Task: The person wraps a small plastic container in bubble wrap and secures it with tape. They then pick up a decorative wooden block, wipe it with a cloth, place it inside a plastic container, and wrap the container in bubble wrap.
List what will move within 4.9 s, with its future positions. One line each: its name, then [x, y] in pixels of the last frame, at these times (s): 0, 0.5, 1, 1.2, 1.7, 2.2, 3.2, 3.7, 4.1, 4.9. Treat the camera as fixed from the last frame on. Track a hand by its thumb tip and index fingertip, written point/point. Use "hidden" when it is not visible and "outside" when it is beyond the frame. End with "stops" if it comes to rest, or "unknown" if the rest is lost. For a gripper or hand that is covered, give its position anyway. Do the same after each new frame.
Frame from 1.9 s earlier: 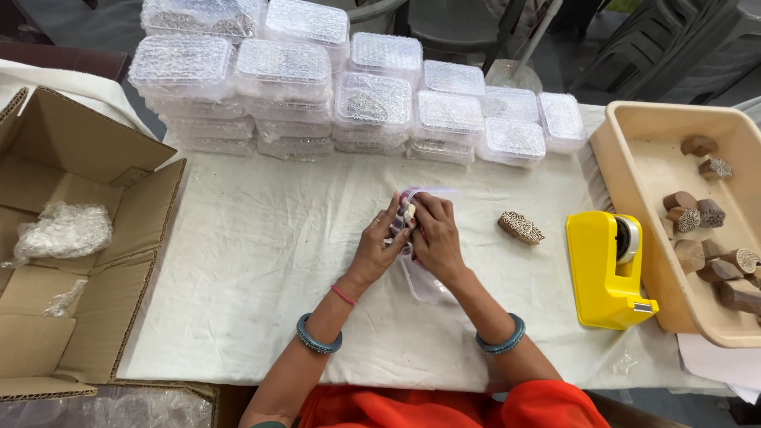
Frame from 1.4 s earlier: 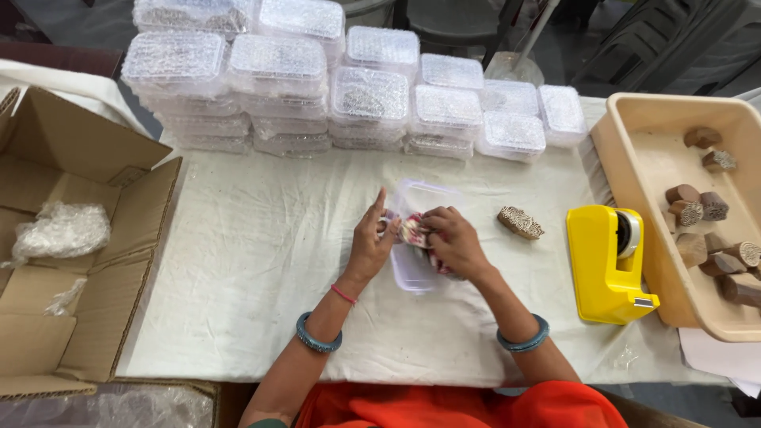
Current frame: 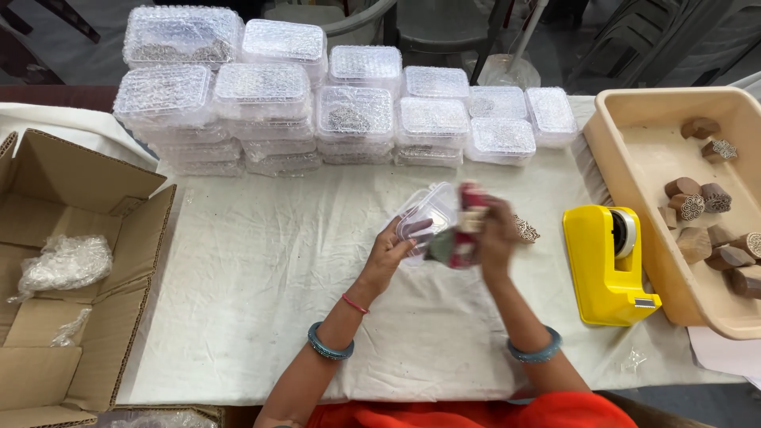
clear hinged plastic container: [428, 221] [412, 222] [402, 222] [404, 216] [407, 212] [402, 222] [415, 216] [424, 247] [417, 230] [395, 228]
red and green floral cloth: [464, 229] [428, 215] [418, 220] [413, 232] [408, 241] [435, 213] [423, 259] [468, 249] [465, 237] [436, 262]
left hand: [412, 241]/[419, 212] [408, 253]/[418, 217] [414, 255]/[421, 223] [415, 251]/[421, 230] [403, 232]/[423, 222] [420, 243]/[412, 206] [401, 229]/[401, 204] [402, 223]/[388, 191] [389, 215]/[405, 219] [367, 232]/[378, 221]
right hand: [485, 220]/[481, 209] [432, 206]/[436, 200] [430, 204]/[435, 198] [417, 219]/[424, 211] [410, 233]/[411, 212] [433, 176]/[426, 157] [424, 265]/[427, 241] [468, 240]/[470, 229] [474, 217]/[467, 211] [436, 267]/[437, 243]

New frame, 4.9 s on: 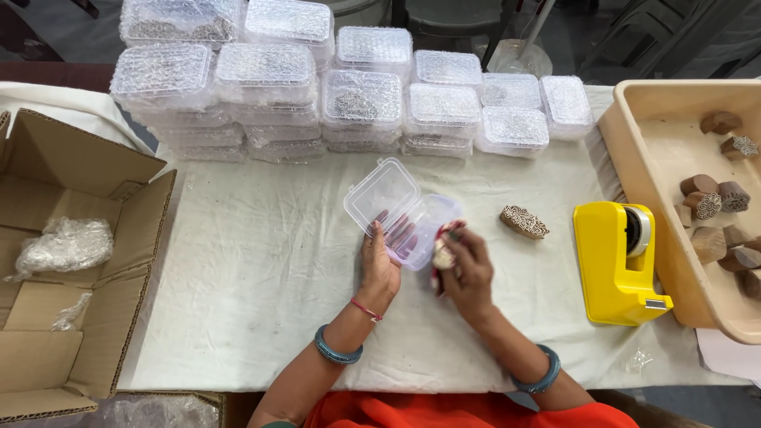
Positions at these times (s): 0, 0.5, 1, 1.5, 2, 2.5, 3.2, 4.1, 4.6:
clear hinged plastic container: [404, 219] [414, 221] [414, 218] [417, 228] [405, 227] [416, 225] [393, 218] [415, 237] [418, 245]
red and green floral cloth: [446, 254] [465, 238] [421, 270] [475, 255] [423, 241] [414, 290] [456, 253] [399, 236] [457, 244]
left hand: [375, 222]/[387, 211] [404, 237]/[398, 220] [398, 229]/[396, 212] [391, 222]/[401, 205] [385, 222]/[398, 206] [397, 232]/[407, 214] [361, 205]/[376, 190] [377, 220]/[402, 227] [376, 216]/[401, 219]
right hand: [446, 259]/[447, 235] [466, 238]/[469, 211] [419, 292]/[409, 273] [480, 259]/[472, 230] [418, 265]/[408, 236] [408, 273]/[414, 264] [461, 253]/[446, 237] [400, 247]/[387, 220] [466, 237]/[461, 224]

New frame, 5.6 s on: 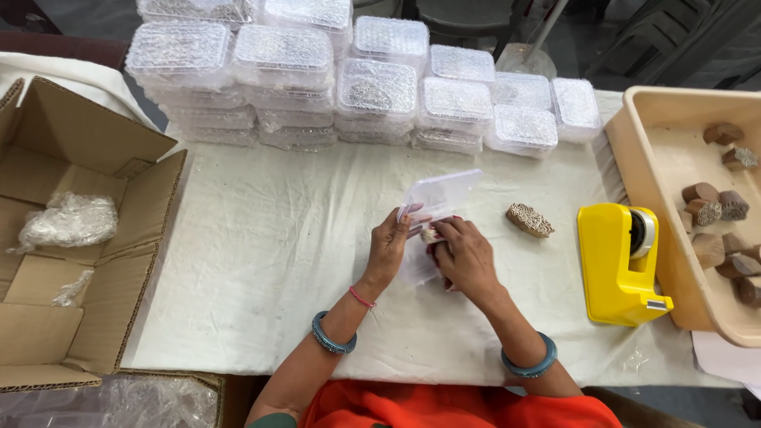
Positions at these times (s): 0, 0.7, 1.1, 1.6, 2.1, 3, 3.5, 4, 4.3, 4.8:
clear hinged plastic container: [434, 224] [443, 236] [446, 194] [445, 203] [447, 206] [452, 212] [455, 220] [452, 224] [452, 223] [450, 206]
red and green floral cloth: [436, 244] [450, 256] [540, 300] [565, 295] stops
oval carved wooden block: [529, 220] [529, 220] [529, 220] [529, 220] [504, 216] [451, 219] [451, 219] [449, 220] [450, 218] [447, 203]
left hand: [406, 216]/[421, 205] [423, 219]/[430, 216] [416, 171]/[429, 177] [420, 184]/[414, 169] [415, 194]/[415, 169] [419, 196]/[422, 175] [418, 224]/[433, 202] [442, 255]/[437, 207] [441, 260]/[437, 208] [431, 237]/[436, 182]
right hand: [439, 245]/[432, 224] [446, 276]/[444, 261] [534, 292]/[525, 276] [546, 238]/[559, 214] [503, 229]/[511, 194] [488, 191]/[495, 164] [495, 218]/[490, 208] [483, 240]/[479, 202] [476, 254]/[476, 192] [466, 240]/[481, 186]

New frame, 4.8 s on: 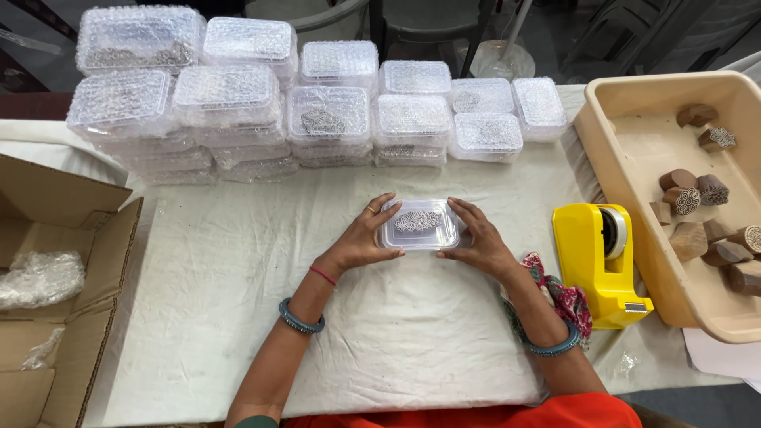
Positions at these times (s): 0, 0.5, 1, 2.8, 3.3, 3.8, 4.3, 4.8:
clear hinged plastic container: [420, 225] [420, 225] [421, 226] hidden [435, 213] [416, 218] stops
oval carved wooden block: [417, 221] [419, 222] [419, 223] hidden [435, 208] [414, 216] stops
bubble wrap sheet: hidden hidden hidden outside outside [329, 284] [346, 283] [420, 265]
left hand: [404, 259]/[402, 203] [405, 258]/[400, 203] [405, 258]/[403, 203] outside outside [379, 299]/[385, 280] [438, 310]/[442, 287] [397, 272]/[394, 255]

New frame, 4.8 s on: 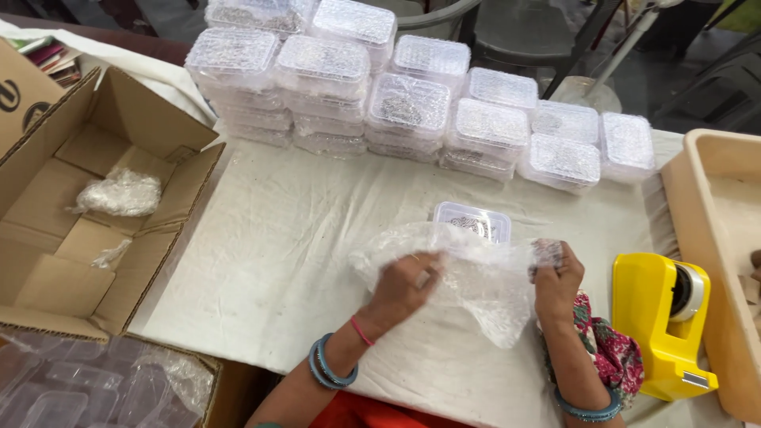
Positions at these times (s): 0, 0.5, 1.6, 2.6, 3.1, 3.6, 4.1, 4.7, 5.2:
bubble wrap sheet: [464, 273] [464, 263] [417, 254] [438, 260] [378, 246] [396, 252] [475, 282] [464, 224] [470, 228]
left hand: [440, 272]/[442, 256] [419, 263]/[410, 209] [419, 252]/[415, 222] [420, 252]/[412, 232] [362, 219]/[410, 212] [369, 226]/[418, 208] [365, 175]/[412, 189] [398, 168]/[413, 150] [417, 197]/[410, 160]
right hand: [540, 252]/[535, 252] [549, 247]/[562, 228] [395, 211]/[391, 185] [480, 235]/[477, 201] [439, 324]/[428, 299] [453, 262]/[447, 259] [501, 232]/[502, 221] [523, 220]/[525, 200] [542, 214]/[547, 186]

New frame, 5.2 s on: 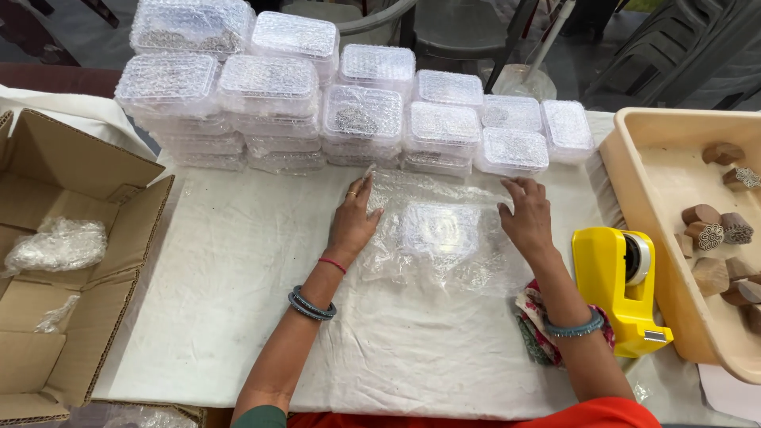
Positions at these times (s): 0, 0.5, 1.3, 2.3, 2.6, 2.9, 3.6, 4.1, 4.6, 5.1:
clear hinged plastic container: [439, 229] [439, 229] [439, 229] [439, 233] [438, 233] [437, 244] [436, 246] [431, 249] [433, 250] [437, 251]
bubble wrap sheet: [438, 232] [430, 229] [427, 226] [437, 237] [438, 243] [434, 248] [418, 262] [414, 265] [413, 267] [420, 272]
left hand: [382, 210]/[369, 174] [372, 208]/[367, 178] [365, 269]/[369, 268] [421, 268]/[425, 202] [419, 261]/[418, 197] [405, 202]/[403, 205] [432, 231]/[423, 184] [437, 234]/[421, 190] [420, 234]/[426, 223] [437, 238]/[424, 238]
right hand: [501, 208]/[502, 182] [440, 236]/[445, 200] [442, 240]/[448, 200] [452, 273]/[463, 203] [454, 271]/[473, 202] [486, 221]/[484, 222] [438, 241]/[456, 204] [455, 229]/[451, 223] [482, 254]/[472, 243] [489, 258]/[474, 244]

